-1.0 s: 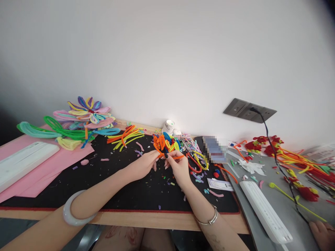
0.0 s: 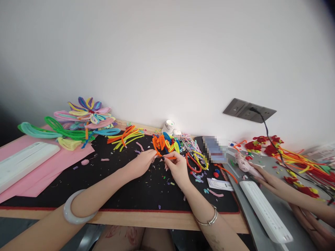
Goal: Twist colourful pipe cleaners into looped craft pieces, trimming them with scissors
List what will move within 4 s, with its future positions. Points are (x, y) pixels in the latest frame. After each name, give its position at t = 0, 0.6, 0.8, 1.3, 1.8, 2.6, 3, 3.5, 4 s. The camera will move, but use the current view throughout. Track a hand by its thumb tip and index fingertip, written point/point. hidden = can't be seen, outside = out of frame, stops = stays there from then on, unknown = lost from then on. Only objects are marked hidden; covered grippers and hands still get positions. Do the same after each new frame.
left hand: (156, 156)/(155, 162) (159, 157)/(154, 162) (160, 160)/(155, 165) (161, 164)/(157, 168) (161, 161)/(156, 167) (159, 159)/(156, 166) (159, 155)/(157, 164) (157, 151)/(154, 160) (157, 151)/(155, 160)
right hand: (164, 158)/(165, 159) (171, 154)/(169, 154) (171, 155)/(170, 154) (170, 155)/(170, 155) (171, 155)/(176, 152) (170, 154)/(173, 155) (170, 154)/(174, 157) (169, 155)/(172, 158) (174, 152)/(174, 155)

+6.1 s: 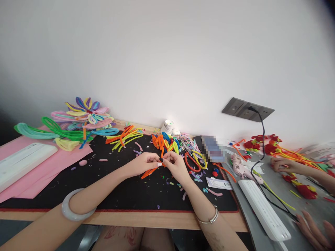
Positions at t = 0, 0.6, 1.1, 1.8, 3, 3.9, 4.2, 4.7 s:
orange pipe cleaner: (157, 165) (155, 161) (154, 159) (155, 158) (158, 153) (156, 160) (158, 164) (160, 161)
left hand: (163, 164)/(160, 166) (160, 160)/(157, 162) (159, 156)/(153, 159) (158, 158)/(161, 157) (159, 155)/(159, 153) (155, 152)/(160, 155) (160, 162)/(159, 160) (160, 160)/(159, 162)
right hand: (162, 159)/(164, 161) (163, 159)/(166, 162) (167, 155)/(170, 160) (169, 154)/(171, 158) (161, 160)/(161, 157) (165, 159)/(164, 158) (165, 158)/(164, 159) (175, 151)/(168, 154)

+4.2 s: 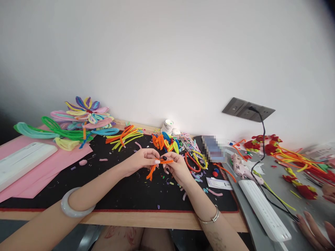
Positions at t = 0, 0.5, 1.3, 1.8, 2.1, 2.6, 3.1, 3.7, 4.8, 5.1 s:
orange pipe cleaner: (158, 164) (160, 161) (159, 159) (159, 159) (159, 160) (158, 157) (161, 157) (160, 156) (158, 153) (159, 153)
left hand: (160, 162)/(159, 159) (160, 159)/(159, 161) (160, 156)/(157, 161) (160, 156)/(157, 160) (161, 159)/(156, 163) (158, 154)/(152, 159) (161, 157)/(155, 161) (160, 156)/(154, 160) (157, 150)/(156, 154) (159, 153)/(157, 154)
right hand: (165, 158)/(164, 158) (175, 151)/(168, 154) (165, 158)/(166, 160) (164, 159)/(165, 159) (166, 156)/(167, 158) (174, 152)/(175, 156) (158, 164)/(159, 166) (162, 165)/(159, 164) (162, 160)/(161, 165) (162, 162)/(165, 161)

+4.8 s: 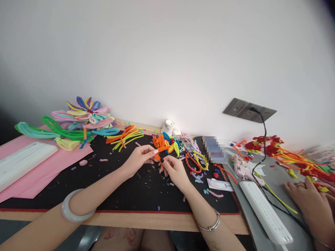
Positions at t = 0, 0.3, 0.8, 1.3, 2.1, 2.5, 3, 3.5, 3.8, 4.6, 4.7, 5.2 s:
left hand: (158, 151)/(157, 155) (159, 153)/(158, 155) (157, 150)/(154, 156) (160, 153)/(157, 158) (161, 150)/(155, 156) (160, 150)/(156, 156) (159, 154)/(154, 160) (159, 155)/(154, 160) (159, 153)/(154, 158) (161, 156)/(154, 161) (161, 156)/(154, 162) (159, 152)/(154, 159)
right hand: (163, 161)/(162, 165) (163, 163)/(165, 162) (169, 156)/(169, 155) (164, 156)/(163, 159) (168, 153)/(166, 158) (166, 152)/(165, 155) (171, 153)/(170, 154) (172, 151)/(171, 158) (169, 153)/(168, 155) (175, 152)/(175, 159) stops

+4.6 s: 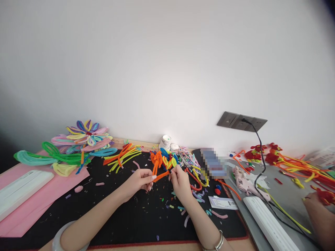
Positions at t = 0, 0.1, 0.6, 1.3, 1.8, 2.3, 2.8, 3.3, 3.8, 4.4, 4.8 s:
orange pipe cleaner: (160, 176) (161, 177) (160, 173) (159, 181) (159, 186) (160, 178) (157, 177) (156, 182) (154, 187) (156, 185) (157, 184)
left hand: (158, 176)/(151, 182) (158, 177)/(151, 184) (156, 173)/(151, 180) (158, 185)/(152, 193) (158, 191)/(152, 198) (158, 178)/(160, 177) (156, 177)/(159, 180) (157, 182)/(154, 193) (157, 189)/(153, 201) (156, 182)/(152, 191) (156, 182)/(152, 189)
right hand: (172, 171)/(172, 178) (173, 170)/(173, 178) (171, 170)/(172, 175) (161, 177)/(163, 181) (161, 178)/(163, 182) (166, 173)/(167, 177) (165, 173)/(165, 178) (160, 180)/(162, 185) (161, 185)/(164, 194) (159, 180)/(164, 189) (162, 180)/(167, 187)

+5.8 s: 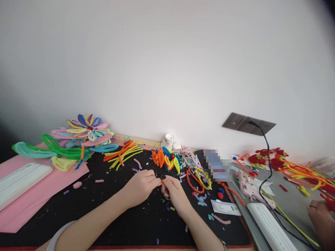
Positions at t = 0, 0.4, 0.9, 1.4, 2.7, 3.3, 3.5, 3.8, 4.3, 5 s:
orange pipe cleaner: (159, 183) (161, 183) (153, 195) (158, 190) (151, 177) (148, 172) stops
scissors with red and yellow handles: (193, 175) (193, 175) (193, 175) (193, 175) (193, 176) (197, 167) (176, 175) (168, 180) (165, 180) (165, 179)
left hand: (157, 182)/(156, 187) (158, 182)/(156, 188) (163, 187)/(157, 201) (160, 185)/(155, 198) (156, 169)/(159, 176) (152, 164)/(153, 170) (152, 162)/(153, 170) (151, 162)/(152, 170) (153, 165)/(154, 173) (152, 164)/(152, 174)
right hand: (165, 178)/(166, 189) (164, 181)/(169, 186) (164, 183)/(167, 192) (164, 182)/(166, 189) (199, 181)/(199, 176) (193, 172)/(198, 176) (175, 181)/(180, 177) (169, 186)/(173, 185) (167, 187)/(171, 186) (166, 185)/(170, 180)

